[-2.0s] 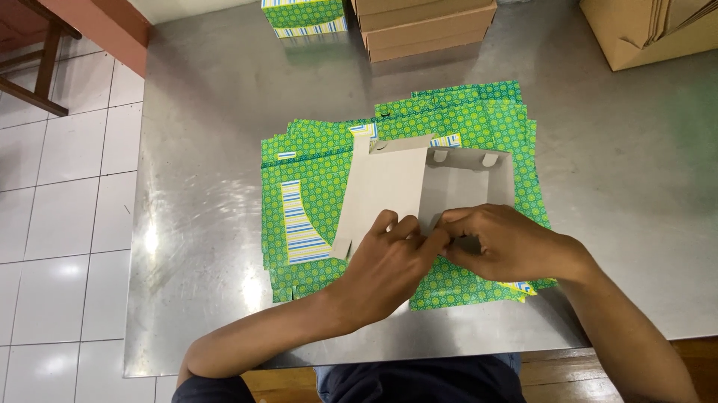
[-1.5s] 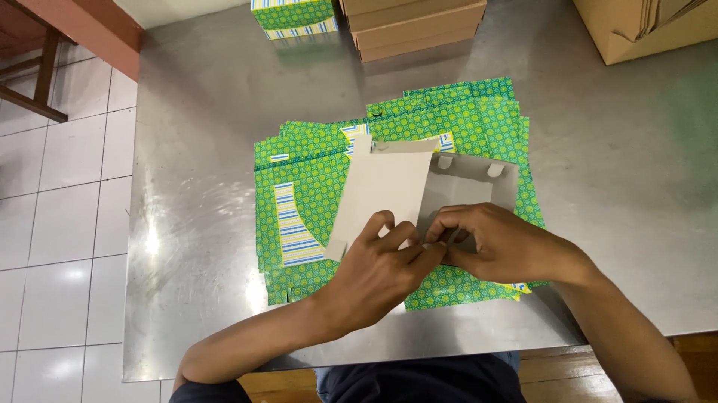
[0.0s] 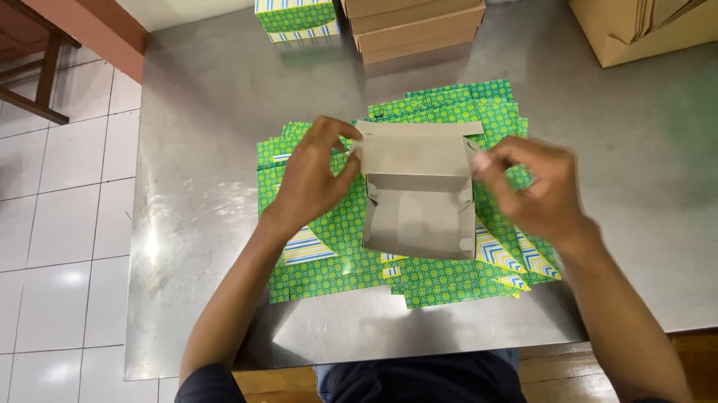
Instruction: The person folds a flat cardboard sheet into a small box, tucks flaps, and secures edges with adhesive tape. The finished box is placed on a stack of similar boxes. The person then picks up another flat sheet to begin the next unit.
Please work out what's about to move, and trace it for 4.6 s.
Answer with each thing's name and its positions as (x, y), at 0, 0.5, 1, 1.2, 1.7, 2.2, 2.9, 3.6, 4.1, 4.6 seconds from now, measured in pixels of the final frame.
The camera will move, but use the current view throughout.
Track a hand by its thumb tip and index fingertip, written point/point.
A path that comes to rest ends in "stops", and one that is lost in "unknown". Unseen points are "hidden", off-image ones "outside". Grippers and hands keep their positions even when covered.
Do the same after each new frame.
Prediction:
green patterned cardboard box with hinged lid: (418, 188) (414, 175) (416, 171) (407, 198) (370, 217) (369, 209) (383, 196) (374, 195) (377, 191) (373, 199)
left hand: (353, 156)/(361, 138) (354, 145)/(322, 99) (378, 142)/(348, 108) (396, 185)/(373, 158) (440, 257)/(434, 213) (414, 227)/(400, 200) (422, 217)/(414, 218) (424, 223)/(422, 217) stops
right hand: (474, 159)/(477, 177) (478, 142)/(479, 138) (453, 175)/(483, 183) (433, 204)/(455, 212) (429, 247)/(420, 198) (456, 210)/(472, 195) (454, 208)/(463, 200) (448, 205)/(456, 201) stops

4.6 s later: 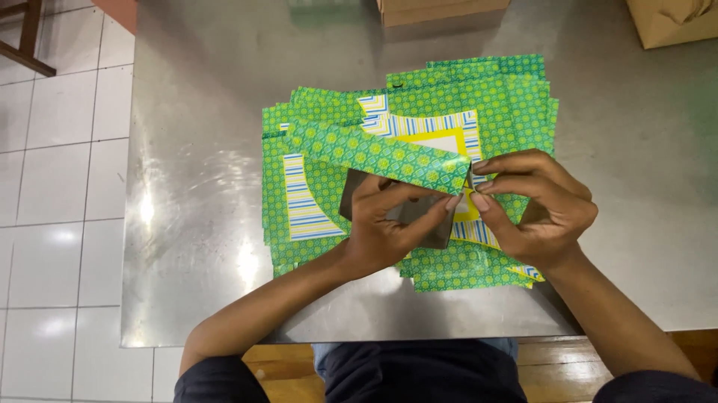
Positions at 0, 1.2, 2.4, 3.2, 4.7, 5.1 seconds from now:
green patterned cardboard box with hinged lid: (395, 177) (390, 181) (492, 162) (496, 158) (503, 151) (505, 154)
left hand: (452, 205)/(448, 198) (440, 208)/(415, 231) (392, 160)/(410, 146) (436, 174)/(453, 174) (449, 193)/(457, 190) (452, 193)/(458, 190)
right hand: (474, 191)/(484, 188) (458, 206)/(475, 190) (576, 102)/(590, 98) (468, 201)/(474, 223) (482, 190)/(491, 194) (480, 191)/(490, 194)

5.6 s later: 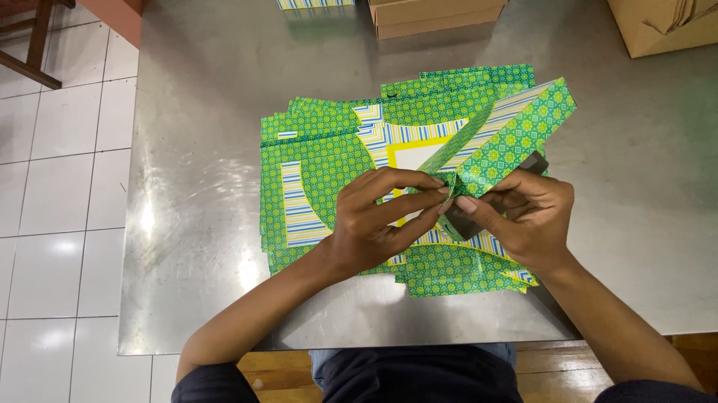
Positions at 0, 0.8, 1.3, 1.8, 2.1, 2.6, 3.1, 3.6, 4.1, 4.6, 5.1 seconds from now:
right hand: (471, 203)/(486, 205) (466, 202)/(487, 201) (467, 203)/(487, 203) (467, 200)/(486, 203) (464, 200)/(481, 202) (467, 197)/(467, 196) (474, 201)/(484, 197) (476, 199)/(482, 196) (477, 198)/(480, 192) (471, 195)/(479, 203) (476, 199)/(481, 199)

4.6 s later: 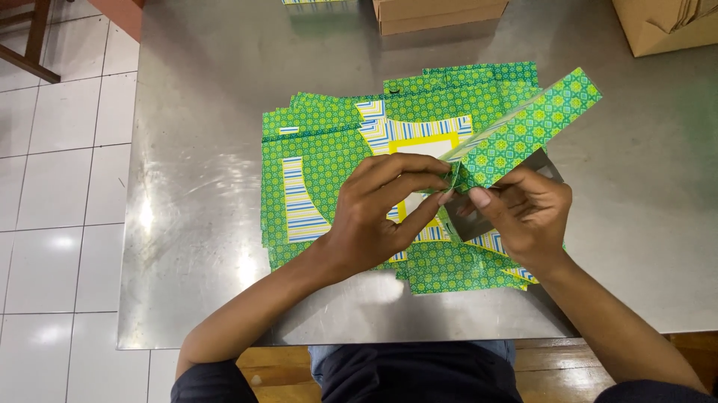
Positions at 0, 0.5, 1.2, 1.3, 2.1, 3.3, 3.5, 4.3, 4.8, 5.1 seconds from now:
green patterned cardboard box with hinged lid: (507, 157) (504, 157) (509, 162) (509, 161) (509, 165) (519, 173) (522, 176) (524, 178) (522, 187) (524, 188)
left hand: (443, 192)/(448, 187) (445, 196)/(447, 191) (445, 197)/(448, 192) (445, 195)/(448, 191) (447, 201)/(447, 196) (453, 206)/(453, 202) (455, 205)/(457, 195) (465, 215)/(452, 192) (438, 201)/(455, 188) (442, 197)/(457, 192)
right hand: (474, 190)/(482, 198) (479, 194)/(484, 195) (472, 201)/(481, 199) (472, 197)/(481, 195) (471, 205)/(486, 200) (471, 208)/(482, 206) (480, 207)/(486, 207) (473, 203)/(487, 204) (458, 213)/(469, 212) (461, 208)/(465, 207)

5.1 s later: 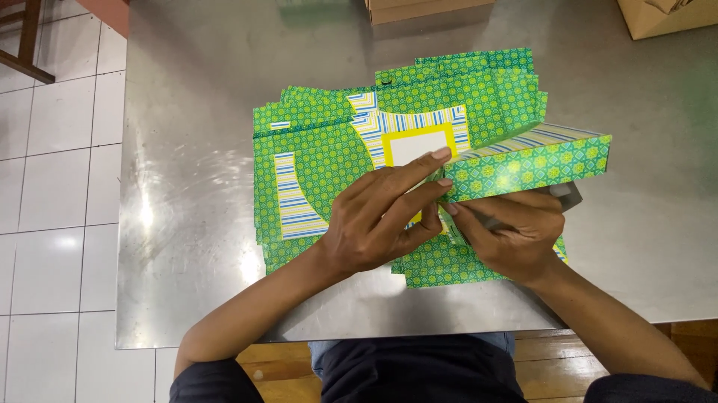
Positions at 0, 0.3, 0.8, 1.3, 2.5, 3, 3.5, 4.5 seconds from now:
green patterned cardboard box with hinged lid: (515, 179) (514, 179) (513, 175) (454, 159) (410, 154) (403, 168) (395, 168) (389, 174)
left hand: (430, 191)/(445, 186) (431, 188)/(440, 185) (419, 172)/(427, 172) (376, 136)/(371, 139) (347, 123)/(343, 103) (403, 199)/(425, 198) (454, 217)/(403, 225) (441, 234)/(412, 229)
right hand: (453, 201)/(457, 200) (453, 197)/(464, 197) (454, 191)/(446, 181) (555, 159)/(610, 156) (454, 180)/(478, 142) (441, 198)/(465, 158) (444, 207)/(453, 180) (441, 222)/(449, 177)

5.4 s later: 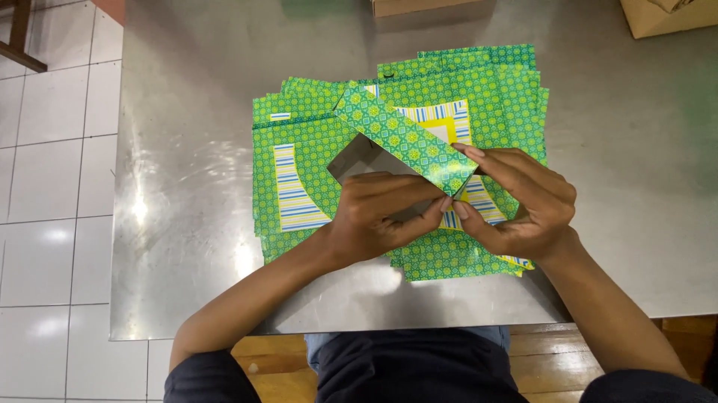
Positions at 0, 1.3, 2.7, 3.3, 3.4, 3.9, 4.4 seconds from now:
green patterned cardboard box with hinged lid: (398, 157) (444, 116) (442, 140) (448, 140) (447, 140) (447, 142) (438, 136)
left hand: (447, 201)/(451, 198) (444, 204)/(377, 102) (435, 208)/(396, 101) (435, 212)/(406, 111) (434, 212)/(409, 112) (433, 214)/(411, 115) (440, 205)/(373, 102)
right hand: (456, 199)/(468, 151) (487, 161)/(511, 120) (439, 191)/(445, 165) (430, 192)/(434, 169) (430, 194)/(432, 171) (431, 194)/(431, 171) (428, 191)/(421, 171)

